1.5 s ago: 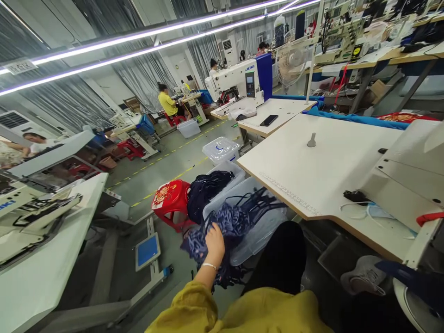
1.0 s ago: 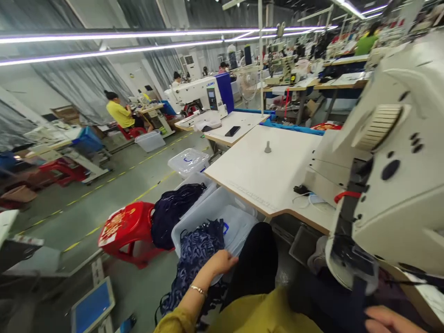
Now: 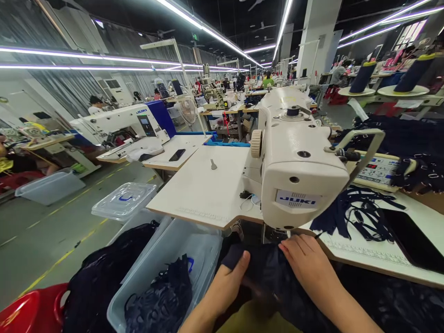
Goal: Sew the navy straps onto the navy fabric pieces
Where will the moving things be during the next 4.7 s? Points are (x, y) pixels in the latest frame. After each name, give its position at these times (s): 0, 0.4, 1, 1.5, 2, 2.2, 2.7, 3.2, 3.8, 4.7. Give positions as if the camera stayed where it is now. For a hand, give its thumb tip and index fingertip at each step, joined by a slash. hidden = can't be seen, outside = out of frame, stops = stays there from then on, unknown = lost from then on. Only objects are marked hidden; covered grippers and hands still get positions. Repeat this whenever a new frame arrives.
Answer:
navy patterned fabric piece: (274, 277) (294, 289) (294, 285) (294, 282) (294, 273) (294, 269) (299, 269) (296, 281) (300, 280) (297, 275)
navy strap: hidden hidden hidden hidden hidden hidden (338, 215) (322, 265) (300, 236) (289, 237)
left hand: (247, 253)/(256, 270) (273, 275)/(285, 259) (270, 263)/(280, 243) (270, 264)/(279, 242) (264, 253)/(277, 240) (262, 250)/(278, 239) (263, 255)/(282, 240) (277, 275)/(284, 254) (281, 269)/(289, 258) (277, 267)/(289, 257)
right hand: (285, 244)/(285, 252) (286, 238)/(291, 244) (290, 232)/(291, 236) (290, 231)/(293, 240) (293, 227)/(292, 232) (322, 219)/(321, 225) (336, 206)/(341, 214) (315, 263)/(312, 271) (295, 231)/(299, 238) (289, 235)/(290, 234)

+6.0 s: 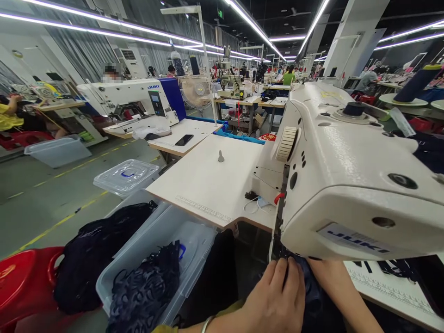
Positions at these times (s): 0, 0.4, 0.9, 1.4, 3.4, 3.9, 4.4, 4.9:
navy patterned fabric piece: (314, 301) (315, 301) (315, 301) (312, 300) (290, 275) (263, 273) (286, 306) (294, 326)
left hand: (298, 291)/(300, 267) (301, 289)/(301, 265) (303, 287)/(300, 264) (302, 292)/(297, 265) (267, 278)/(256, 267) (205, 242)/(200, 244) (208, 234)/(207, 235) (290, 296)/(291, 292)
right hand: (296, 239)/(291, 232) (296, 231)/(293, 227) (295, 230)/(293, 220) (295, 237)/(290, 230) (299, 238)/(288, 231) (327, 241)/(321, 239) unknown

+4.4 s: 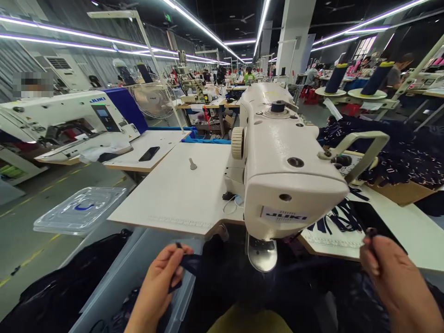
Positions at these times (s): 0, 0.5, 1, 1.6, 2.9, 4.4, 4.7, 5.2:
navy patterned fabric piece: (267, 291) (273, 307) (271, 306) (274, 312) (279, 314) (285, 288) (287, 285) (287, 284)
navy strap: hidden (269, 279) (271, 284) (281, 292) (304, 303) (274, 246) hidden hidden
left hand: (184, 249)/(184, 250) (267, 281)/(268, 277) (264, 284)/(267, 297) (275, 316)/(282, 318) (276, 293)/(275, 299) (264, 275)/(274, 262) (269, 270)/(271, 253) (271, 275)/(273, 259)

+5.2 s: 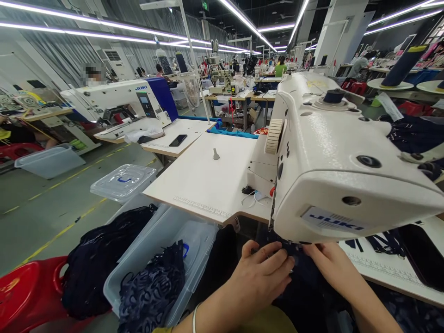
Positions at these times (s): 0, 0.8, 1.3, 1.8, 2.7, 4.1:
navy patterned fabric piece: (307, 289) (301, 309) (300, 313) (297, 298) (301, 291) (308, 288)
navy strap: hidden (321, 282) (327, 292) (303, 249) (296, 246) hidden
left hand: (291, 275)/(294, 261) (295, 274)/(296, 270) (294, 277)/(294, 280) (283, 280)/(293, 269) (283, 276)/(294, 266) (291, 270)/(291, 247)
right hand: (300, 238)/(298, 246) (303, 281)/(300, 282) (303, 288)/(296, 290) (292, 253)/(292, 250) (295, 242)/(291, 230) (290, 223)/(288, 224)

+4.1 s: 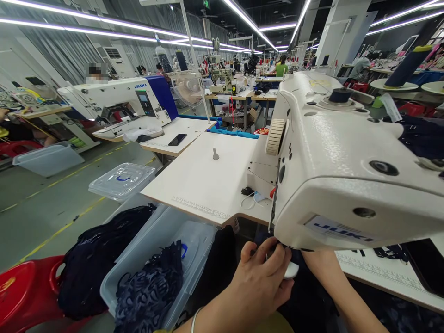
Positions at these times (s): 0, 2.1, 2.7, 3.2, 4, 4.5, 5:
navy patterned fabric piece: (309, 296) (299, 296) (294, 301) (299, 300) (298, 292) stops
right hand: (291, 227)/(288, 227) (313, 265)/(301, 278) (302, 268)/(293, 279) (289, 315)/(284, 328) (298, 240)/(301, 252) (297, 236)/(296, 250) (297, 237)/(289, 242)

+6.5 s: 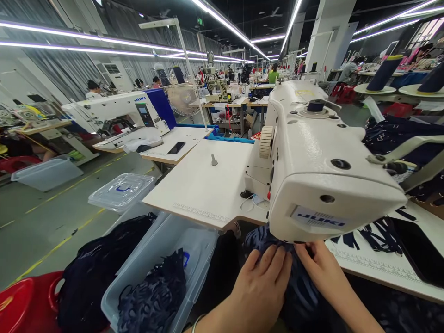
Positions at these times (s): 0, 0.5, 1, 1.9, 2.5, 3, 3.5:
navy patterned fabric piece: (298, 287) (299, 288) (298, 285) (307, 286) (288, 299) (295, 301) (277, 296)
navy strap: hidden hidden hidden hidden (353, 231) (364, 224) (298, 246)
left hand: (286, 278)/(290, 257) (285, 274)/(286, 253) (283, 272)/(284, 252) (293, 292)/(289, 254) (280, 257)/(286, 261) (297, 274)/(294, 261) (280, 268)/(290, 262)

